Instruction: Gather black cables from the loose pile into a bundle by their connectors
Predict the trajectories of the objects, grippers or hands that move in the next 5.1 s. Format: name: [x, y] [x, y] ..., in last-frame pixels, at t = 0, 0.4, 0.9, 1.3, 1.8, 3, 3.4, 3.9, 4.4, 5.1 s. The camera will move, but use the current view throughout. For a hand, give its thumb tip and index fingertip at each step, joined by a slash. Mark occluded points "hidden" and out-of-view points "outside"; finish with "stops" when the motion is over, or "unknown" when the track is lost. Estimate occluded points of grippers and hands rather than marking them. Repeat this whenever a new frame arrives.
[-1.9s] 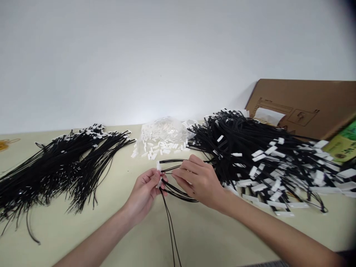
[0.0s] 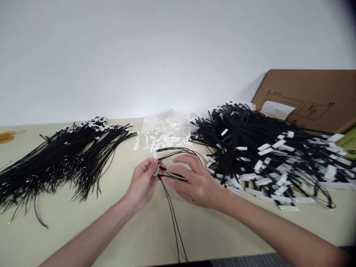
black cable bundle with two white connectors: [176, 176] [176, 168] [176, 175] [182, 176] [182, 188] [184, 192] [179, 169] [176, 170] [179, 182] [181, 184]
left hand: [161, 159]/[163, 164] [160, 159]/[163, 163] [159, 159]/[162, 163] [161, 160]/[164, 165] [165, 163]/[166, 168] [168, 165]/[169, 173] [157, 158]/[159, 164] [156, 159]/[158, 164] [163, 162]/[163, 167] [165, 162]/[166, 168]
right hand: [175, 181]/[165, 181] [169, 188]/[165, 190] [186, 158]/[180, 162] [217, 130]/[211, 127] [180, 168]/[178, 170] [179, 170]/[177, 173] [169, 199]/[157, 205] [217, 130]/[211, 121] [184, 165]/[181, 169] [181, 167]/[182, 175]

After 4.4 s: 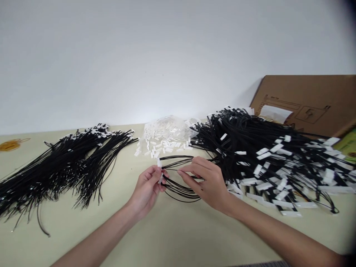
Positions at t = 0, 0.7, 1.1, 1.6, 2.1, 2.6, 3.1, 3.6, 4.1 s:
black cable bundle with two white connectors: [180, 188] [181, 190] [182, 191] [182, 193] [182, 192] [182, 190] [181, 184] [225, 167] [225, 163]
left hand: [164, 168]/[164, 173] [166, 168]/[167, 174] [167, 170]/[168, 176] [170, 173]/[171, 179] [170, 173]/[171, 179] [171, 175]/[173, 181] [161, 180]/[166, 179] [161, 169]/[166, 169] [173, 171]/[172, 183]
right hand: [184, 171]/[182, 175] [182, 173]/[183, 181] [182, 172]/[185, 180] [180, 175]/[180, 184] [179, 175]/[180, 185] [181, 174]/[178, 177] [202, 156]/[199, 165] outside outside

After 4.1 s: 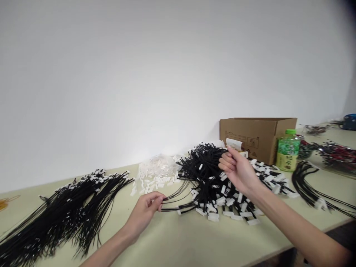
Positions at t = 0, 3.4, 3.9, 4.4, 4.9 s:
long black cable bundle with white connector: hidden hidden hidden [137, 217] [171, 226]

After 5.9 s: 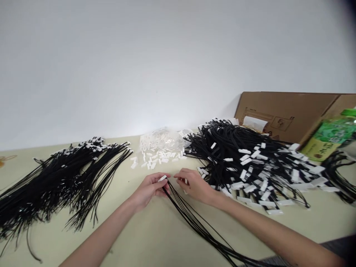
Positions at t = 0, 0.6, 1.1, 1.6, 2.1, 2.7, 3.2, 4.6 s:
long black cable bundle with white connector: [195, 222] [195, 225] [197, 227] [198, 229] [205, 236] [212, 251] [208, 256] [187, 233]
small white plastic connector: hidden hidden [175, 160] [173, 169] [175, 180] [184, 178] [180, 185] [172, 178]
left hand: [169, 180]/[171, 178] [169, 181]/[176, 182] [169, 179]/[176, 183] [167, 178]/[174, 183] [169, 179]/[176, 185] [176, 185]/[178, 189] [179, 188]/[176, 194] [172, 180]/[173, 186]
right hand: [179, 180]/[173, 179] [180, 168]/[173, 165] [180, 166]/[175, 163] [178, 172]/[174, 170] [179, 184]/[172, 178] [179, 183]/[184, 177] [176, 189]/[182, 184] [184, 184]/[178, 185]

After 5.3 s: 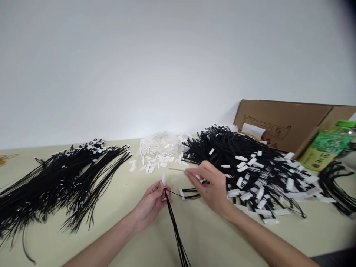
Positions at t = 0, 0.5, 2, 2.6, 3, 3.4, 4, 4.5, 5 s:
long black cable bundle with white connector: [174, 224] [175, 222] [176, 224] [177, 231] [177, 234] [176, 233] [173, 224] [171, 219] [173, 218]
small white plastic connector: [164, 179] [164, 179] [171, 182] [170, 182] [169, 180] [169, 180] [165, 178] [163, 176] [167, 179]
left hand: [166, 182]/[167, 188] [167, 183]/[168, 190] [171, 185]/[171, 194] [170, 185]/[172, 193] [169, 185]/[171, 191] [169, 185]/[171, 192] [164, 182]/[168, 188] [164, 180]/[166, 185] [167, 182]/[170, 190]
right hand: [190, 172]/[187, 172] [183, 185]/[182, 186] [182, 186]/[180, 190] [181, 188]/[174, 177] [175, 201]/[171, 200] [175, 202]/[169, 200] [198, 164]/[193, 164] [210, 156]/[206, 152] [180, 181]/[181, 189]

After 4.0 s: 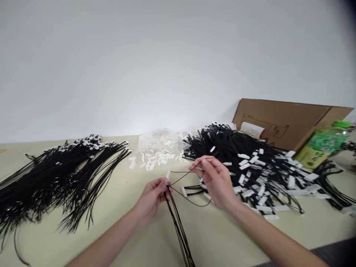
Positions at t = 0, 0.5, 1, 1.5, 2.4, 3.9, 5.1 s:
long black cable bundle with white connector: [178, 222] [176, 218] [178, 216] [180, 215] [181, 217] [178, 206] [176, 206]
right hand: [203, 161]/[199, 162] [216, 153]/[212, 149] [184, 179]/[185, 187] [185, 178]/[187, 187] [184, 179]/[185, 187] [178, 188]/[172, 185] [181, 193]/[171, 190]

